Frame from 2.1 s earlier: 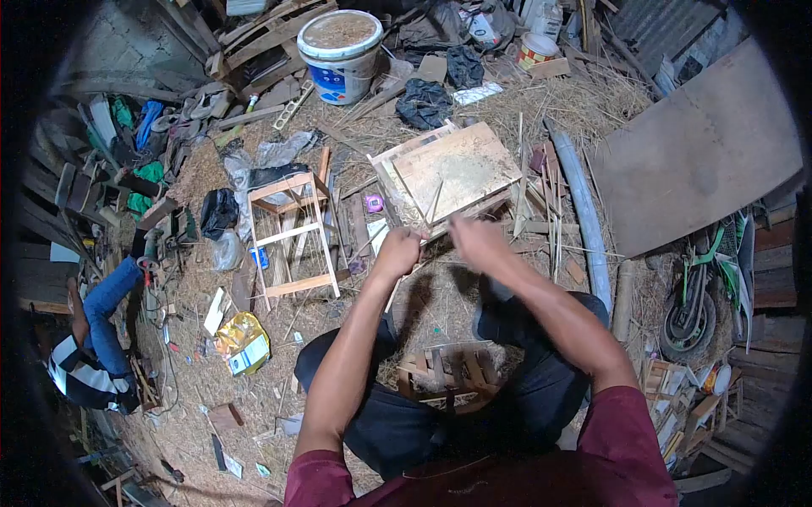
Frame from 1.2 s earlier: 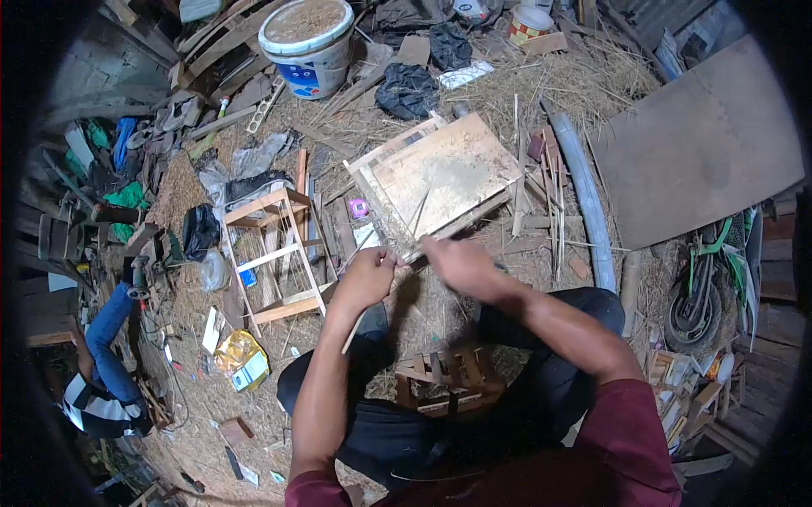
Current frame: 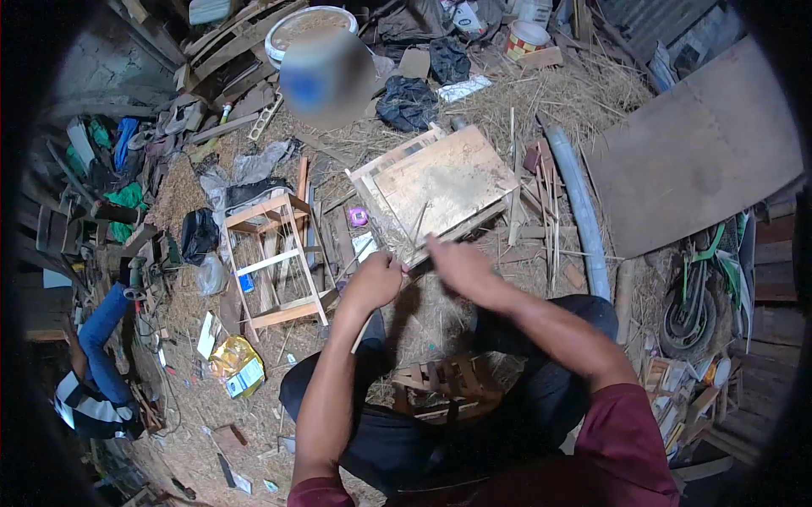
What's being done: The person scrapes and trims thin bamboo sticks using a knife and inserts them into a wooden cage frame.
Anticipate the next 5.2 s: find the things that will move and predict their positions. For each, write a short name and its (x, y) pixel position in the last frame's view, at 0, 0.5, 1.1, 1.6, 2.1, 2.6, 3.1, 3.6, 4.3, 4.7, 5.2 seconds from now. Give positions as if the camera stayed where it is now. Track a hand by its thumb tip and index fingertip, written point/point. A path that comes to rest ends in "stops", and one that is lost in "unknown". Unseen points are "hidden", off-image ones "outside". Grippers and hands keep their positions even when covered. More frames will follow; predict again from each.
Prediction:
thin bamboo stick: (393, 269) (399, 269) (403, 282) (398, 236) (372, 220) (359, 215) (354, 213) (355, 213) (355, 211) (351, 204) (353, 203)
black-handled knife: (419, 242) (462, 217) (420, 248) (408, 205) (435, 216) (409, 225) (420, 226) (428, 227) (427, 226) (416, 222) (415, 221)
left hand: (399, 259)/(402, 268) (401, 265)/(394, 272) (408, 281)/(406, 291) (386, 253)/(394, 223) (366, 215)/(365, 211) (374, 216)/(372, 214) (369, 212)/(371, 212) (375, 221)/(384, 218) (375, 219)/(383, 217) (375, 210)/(384, 210) (368, 203)/(377, 203)
right hand: (442, 252)/(440, 246) (474, 230)/(482, 230) (438, 266)/(435, 241) (418, 229)/(420, 224) (437, 231)/(446, 227) (431, 260)/(426, 225) (433, 256)/(429, 225) (443, 252)/(435, 225) (443, 255)/(435, 225) (439, 248)/(431, 219) (433, 250)/(426, 217)

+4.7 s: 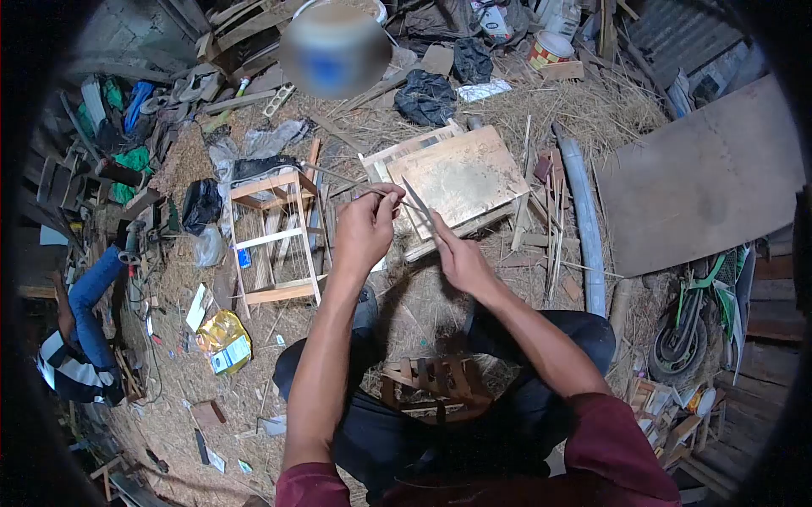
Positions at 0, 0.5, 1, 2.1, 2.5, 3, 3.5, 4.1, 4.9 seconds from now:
thin bamboo stick: (365, 185) (368, 185) (365, 184) (410, 179) (403, 183) (406, 188) (394, 181) (351, 178) (362, 176)
black-handled knife: (426, 213) (425, 211) (434, 218) (436, 217) (437, 214) (436, 216) (442, 226) (508, 161) (575, 140)
left hand: (389, 194)/(398, 196) (383, 186)/(392, 187) (392, 194)/(401, 197) (421, 196)/(426, 196) (420, 195)/(423, 197) (422, 198)/(425, 197) (412, 194)/(414, 195) (341, 169)/(351, 166) (301, 183)/(318, 183)
right hand: (446, 242)/(442, 212) (440, 243)/(437, 209) (447, 240)/(442, 209) (448, 239)/(445, 208) (449, 235)/(447, 205) (449, 241)/(446, 212) (453, 253)/(450, 225) (494, 167)/(489, 191) (555, 139)/(541, 158)

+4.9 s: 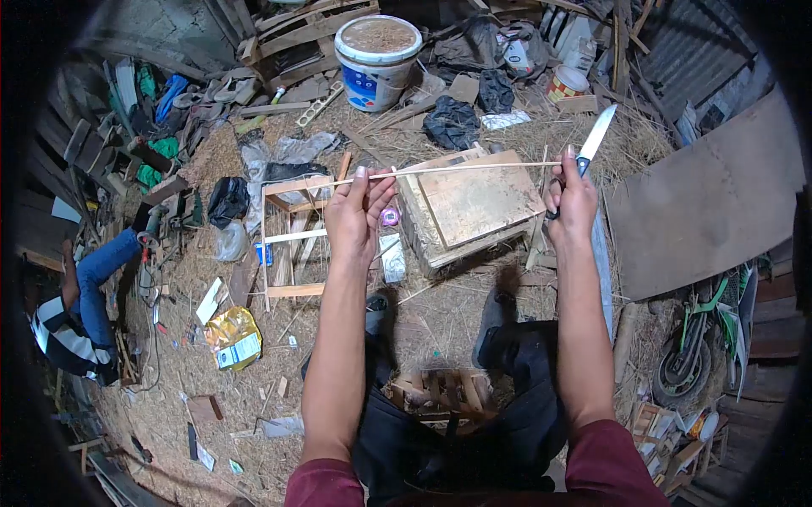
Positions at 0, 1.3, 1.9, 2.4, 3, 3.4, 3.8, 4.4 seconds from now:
thin bamboo stick: (414, 170) (491, 214) (437, 153) (492, 234) (533, 324) (547, 329) (548, 328) (534, 349)
black-handled knife: (587, 152) (604, 148) (582, 188) (557, 228) (521, 336) (531, 337) (528, 341) (524, 361)
left hand: (359, 170)/(372, 173) (482, 223)/(478, 236) (430, 176)/(433, 168) (481, 261)/(489, 267) (519, 348)/(508, 359) (534, 351)/(529, 362) (533, 353)/(528, 362) (519, 378)/(518, 391)
right hand: (572, 151)/(560, 167) (590, 136)/(576, 147) (559, 140)/(538, 154) (570, 215)/(551, 241) (546, 336)/(550, 335) (559, 335)/(562, 340) (554, 339)/(560, 344) (552, 351)/(559, 355)

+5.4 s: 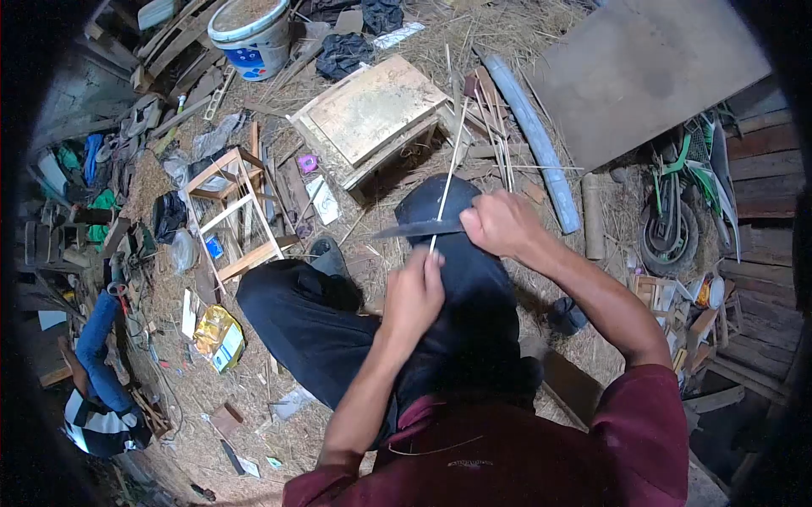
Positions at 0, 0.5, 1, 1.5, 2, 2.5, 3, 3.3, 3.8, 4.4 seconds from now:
thin bamboo stick: (440, 213) (437, 213) (421, 276) (399, 204) (398, 212) (417, 226) (418, 232) (407, 289) (419, 264) (411, 242)
black-handled knife: (441, 227) (443, 219) (467, 189) (496, 171) (419, 228) (412, 239) (420, 245) (434, 210) (436, 223) (486, 179)
left hand: (435, 253)/(435, 260) (431, 256)/(434, 264) (407, 334)/(413, 338) (405, 239)/(404, 233) (397, 252)/(414, 253) (412, 260)/(423, 276) (412, 268)/(425, 289) (397, 336)/(409, 357) (410, 307)/(424, 328) (403, 269)/(416, 287)
right hand: (469, 210)/(485, 218) (470, 206)/(487, 214) (491, 182)/(501, 196) (485, 188)/(477, 200) (436, 219)/(447, 233) (437, 227)/(448, 233) (443, 233)/(456, 237) (457, 206)/(469, 219) (457, 217)/(469, 226) (469, 199)/(477, 216)

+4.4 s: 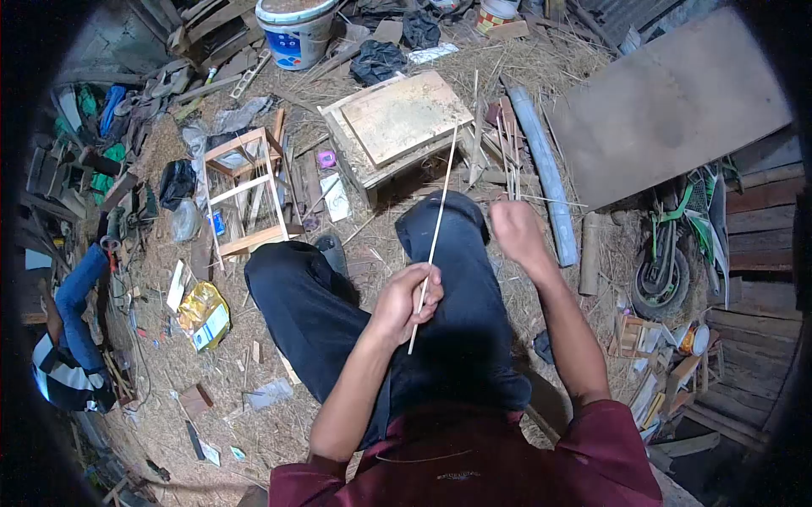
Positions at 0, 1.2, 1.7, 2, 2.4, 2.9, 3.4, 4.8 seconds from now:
thin bamboo stick: (435, 238) (439, 250) (450, 230) (428, 292) (447, 228) (456, 219) (433, 287) (447, 239)
black-handled knife: (510, 193) (460, 230) (456, 242) (481, 211) (508, 193) (451, 227) (474, 191) (449, 238)
left hand: (424, 262)/(434, 281) (422, 274)/(420, 310) (438, 255)/(432, 289) (406, 329)/(397, 361) (435, 248)/(431, 277) (446, 237)/(446, 267) (416, 316)/(408, 349) (438, 264)/(430, 295)
right hand: (493, 208)/(497, 226) (480, 223)/(489, 235) (482, 227)/(488, 236) (503, 212)/(508, 226) (503, 209)/(499, 179) (479, 252)/(454, 220) (486, 225)/(479, 186) (478, 257)/(456, 224)

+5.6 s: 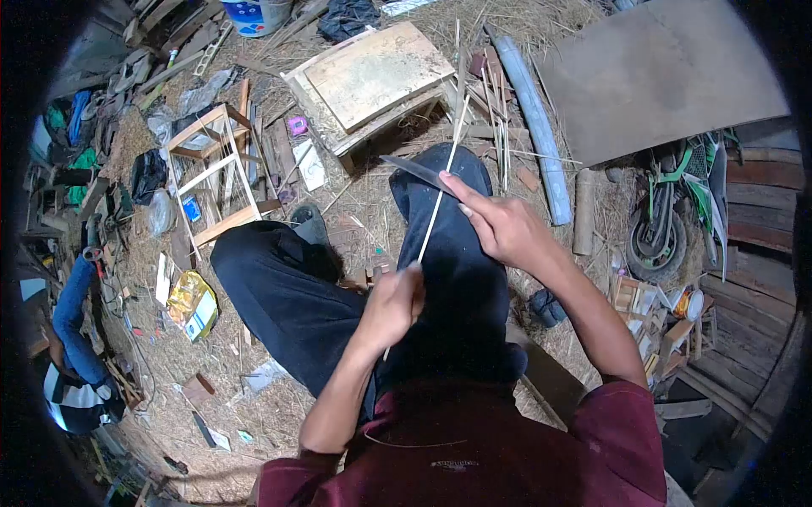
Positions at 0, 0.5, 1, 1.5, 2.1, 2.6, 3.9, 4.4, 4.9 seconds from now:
thin bamboo stick: (430, 226) (392, 277) (411, 190) (410, 211) (416, 253) (398, 298) (419, 266) (402, 296) (453, 229)
black-handled knife: (441, 181) (450, 163) (453, 181) (417, 181) (433, 176) (438, 166) (451, 181) (460, 173) (456, 209)
left hand: (418, 262)/(411, 301) (372, 332)/(367, 366) (402, 209)/(416, 231) (403, 236)/(411, 258) (402, 290)/(406, 312) (383, 341)/(390, 366) (398, 312)/(403, 332) (384, 340)/(392, 358) (438, 258)/(443, 283)
right hand: (468, 213)/(448, 173) (471, 197)/(458, 154) (474, 208)/(457, 167) (452, 212)/(419, 173) (469, 207)/(440, 170) (464, 197)/(442, 157) (474, 209)/(456, 171) (470, 205)/(465, 161) (481, 235)/(457, 200)

